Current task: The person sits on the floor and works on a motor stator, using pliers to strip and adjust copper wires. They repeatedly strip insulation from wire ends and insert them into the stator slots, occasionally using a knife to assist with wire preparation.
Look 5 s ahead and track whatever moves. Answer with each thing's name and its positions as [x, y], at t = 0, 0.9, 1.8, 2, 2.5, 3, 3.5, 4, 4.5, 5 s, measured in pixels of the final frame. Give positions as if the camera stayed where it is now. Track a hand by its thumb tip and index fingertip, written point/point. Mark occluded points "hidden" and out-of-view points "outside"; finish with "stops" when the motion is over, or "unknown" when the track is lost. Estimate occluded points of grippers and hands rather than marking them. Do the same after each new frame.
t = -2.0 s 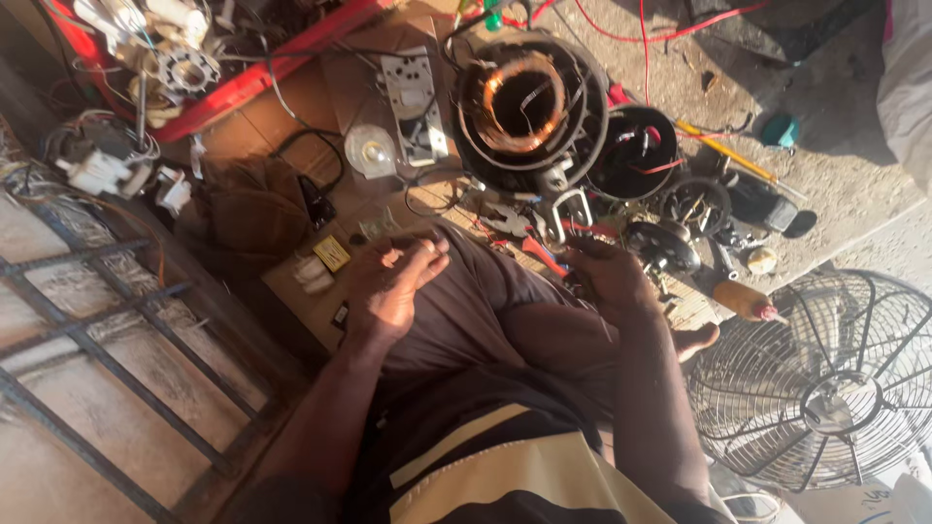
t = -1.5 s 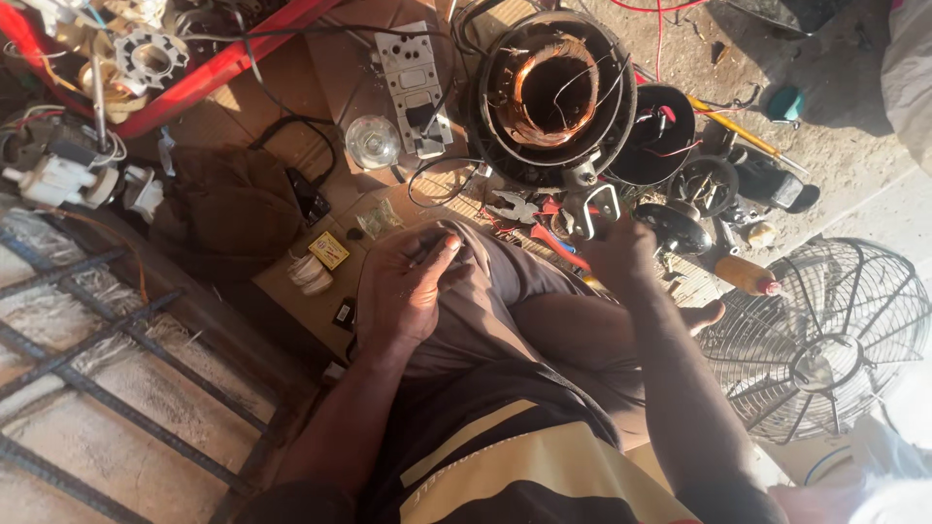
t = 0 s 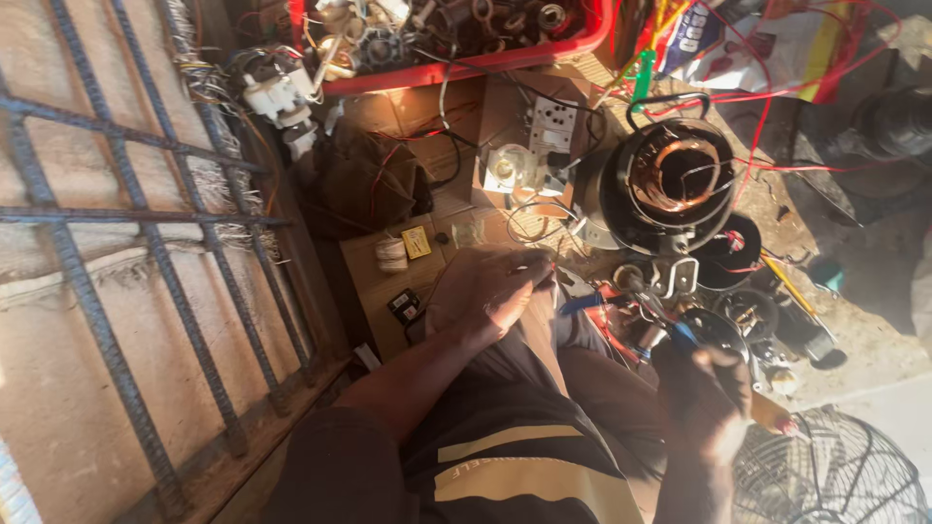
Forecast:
blue-handled wire stripper: [629, 306] [646, 402] hidden hidden [678, 368] [663, 363] [657, 361] [701, 490] [641, 482] [684, 488]
short thin piece of wire: hidden hidden hidden hidden [638, 289] [634, 303] [639, 305] [573, 256] [587, 324] [600, 388]
left hand: [555, 252]/[562, 247] [593, 322]/[598, 347] [641, 202]/[650, 188] [631, 213]/[640, 197] [634, 293]/[642, 265] [623, 313]/[631, 283] [622, 320]/[629, 299] [568, 251]/[579, 238] [567, 275]/[570, 263] [584, 385]/[573, 367]
right hand: [707, 355]/[703, 347] [617, 426]/[616, 365] unknown

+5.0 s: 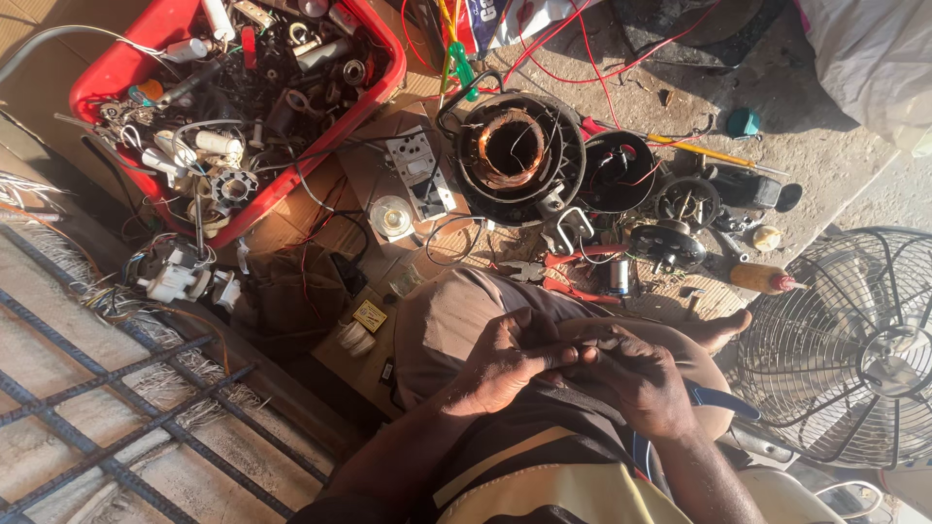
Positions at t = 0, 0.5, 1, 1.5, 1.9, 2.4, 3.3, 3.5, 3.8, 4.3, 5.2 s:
copper-wound fan motor stator in black housing: [513, 151] [513, 151] [513, 151] [513, 151] [511, 153] [503, 169] [506, 183] stops
short thin piece of wire: [585, 352] [564, 352] [591, 340] hidden hidden hidden hidden hidden hidden hidden hidden
left hand: [569, 358]/[551, 348] [566, 349]/[545, 340] [519, 301]/[501, 285] [452, 70]/[451, 72] [465, 79]/[465, 76] [427, 178]/[417, 173] [463, 240]/[462, 228] [456, 237]/[458, 226] [453, 238]/[455, 227] [501, 265]/[485, 240] [494, 245]/[483, 233]
right hand: [590, 353]/[572, 342] [580, 356]/[575, 338] [596, 340]/[582, 337] [634, 349]/[622, 343] [624, 358]/[617, 348] [626, 360]/[620, 350] [627, 366]/[618, 356] [629, 365]/[619, 355] stops

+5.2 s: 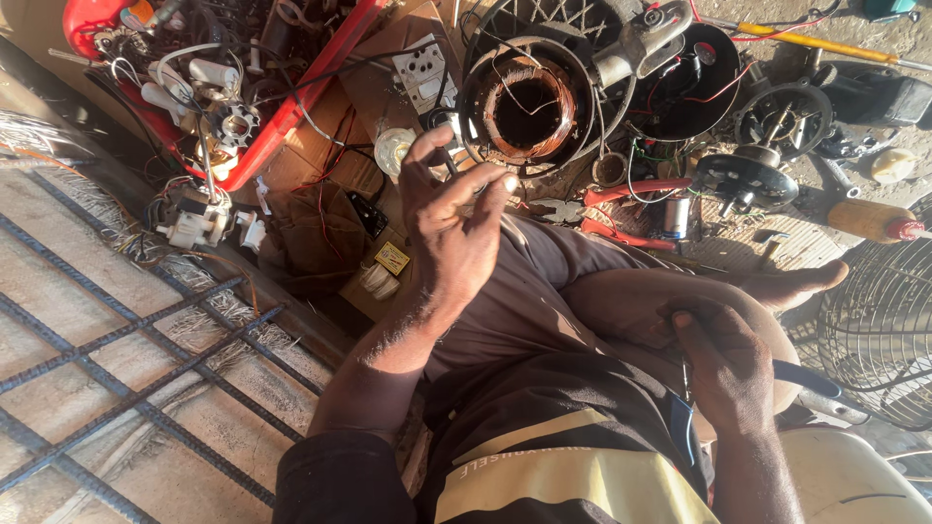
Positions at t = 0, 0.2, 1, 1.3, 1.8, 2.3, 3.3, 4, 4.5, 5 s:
short thin piece of wire: hidden hidden hidden hidden hidden hidden hidden [639, 276] [630, 218] [648, 210]
left hand: [516, 182]/[503, 168] [530, 206]/[501, 170] [500, 182]/[490, 169] [491, 170]/[484, 160] [474, 175]/[472, 164] [463, 176]/[461, 165] [511, 190]/[492, 158] [539, 160]/[531, 142] [551, 153]/[526, 95] [522, 180]/[516, 147]
right hand: [684, 320]/[671, 307] [684, 319]/[671, 307] [686, 319]/[672, 306] [685, 318]/[671, 305] [687, 319]/[673, 306] [687, 318]/[675, 303] [660, 304]/[656, 285] [651, 285]/[648, 273] [643, 226]/[647, 220] [666, 218]/[665, 217]

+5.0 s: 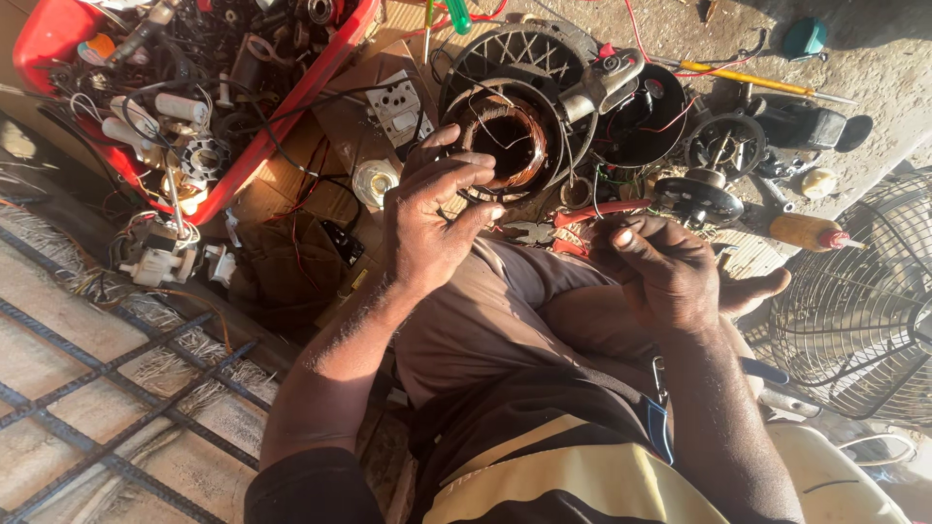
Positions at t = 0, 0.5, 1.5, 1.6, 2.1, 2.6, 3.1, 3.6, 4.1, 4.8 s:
short thin piece of wire: [612, 230] [596, 211] [562, 170] [563, 170] [558, 175] stops
left hand: [497, 207]/[490, 178] [487, 198]/[488, 173] [520, 177]/[516, 166] [524, 178]/[520, 167] [534, 184]/[529, 178] [538, 186]/[533, 178] [537, 188]/[532, 179] [541, 191]/[535, 186] stops
right hand: [629, 236]/[628, 236] [676, 236]/[672, 241] [582, 165]/[574, 165] [582, 164]/[572, 164] [581, 160]/[569, 163] [580, 162]/[568, 160] [582, 165]/[568, 159] [586, 168]/[578, 168] stops

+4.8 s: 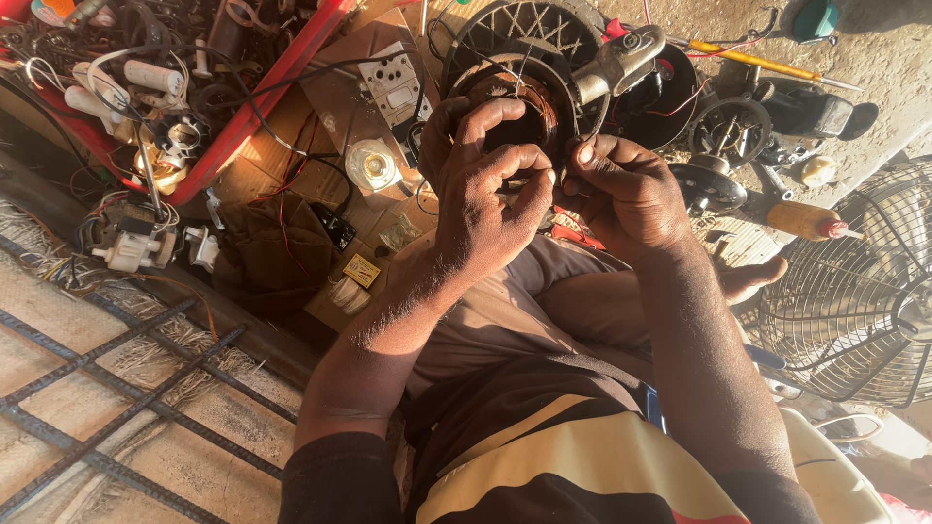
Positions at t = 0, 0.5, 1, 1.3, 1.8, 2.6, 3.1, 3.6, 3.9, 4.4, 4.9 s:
short thin piece of wire: [565, 166] [563, 170] [560, 174] [552, 174] [545, 170] [539, 178] [543, 176] [546, 175] [549, 175] [550, 179] [550, 187]
left hand: [547, 178]/[541, 176] [545, 173]/[537, 166] [529, 183]/[532, 158] [508, 182]/[520, 156] [512, 189]/[515, 173] [514, 187]/[518, 169] [517, 190]/[522, 173] [518, 194]/[528, 175] stops
right hand: [586, 154]/[582, 152] [582, 160]/[581, 158] [581, 163]/[580, 162] [573, 167]/[573, 168] [573, 165]/[573, 164] [563, 171]/[562, 168] [565, 167]/[564, 166] [566, 165]/[563, 164] [570, 165]/[570, 164] [569, 173]/[571, 173] [564, 190]/[569, 165]

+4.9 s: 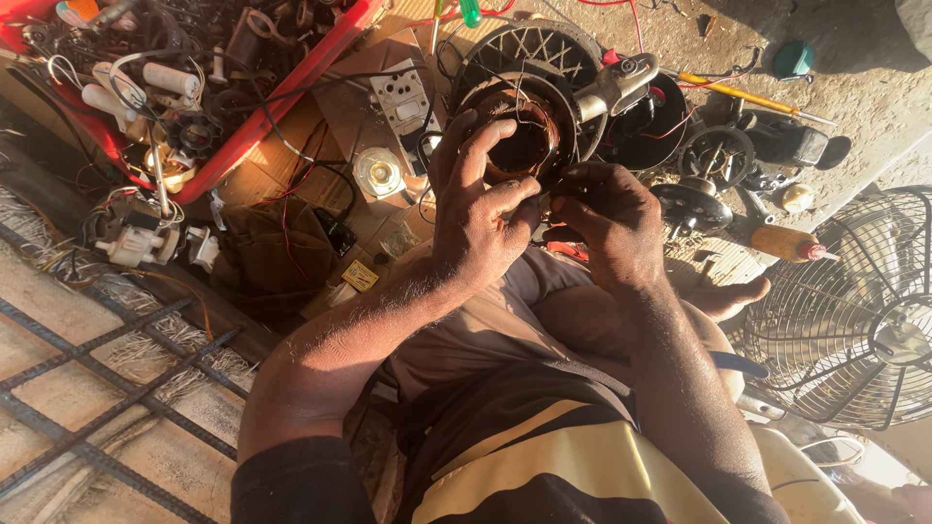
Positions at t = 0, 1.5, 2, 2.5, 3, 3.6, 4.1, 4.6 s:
short thin piece of wire: [549, 199] [552, 196] [552, 194] [555, 196] [597, 200] [588, 282] hidden hidden
left hand: [523, 210]/[533, 191] [529, 210]/[533, 193] [517, 217]/[528, 192] [524, 211]/[534, 189] [562, 221]/[568, 206] [570, 280]/[573, 270] [483, 266]/[489, 272] [466, 252]/[479, 256]
right hand: [562, 204]/[567, 181] [562, 191]/[558, 190] [567, 191]/[560, 193] [570, 192]/[562, 191] [622, 192]/[613, 203] [606, 294]/[607, 283] [695, 332]/[699, 314] [546, 225]/[550, 211]

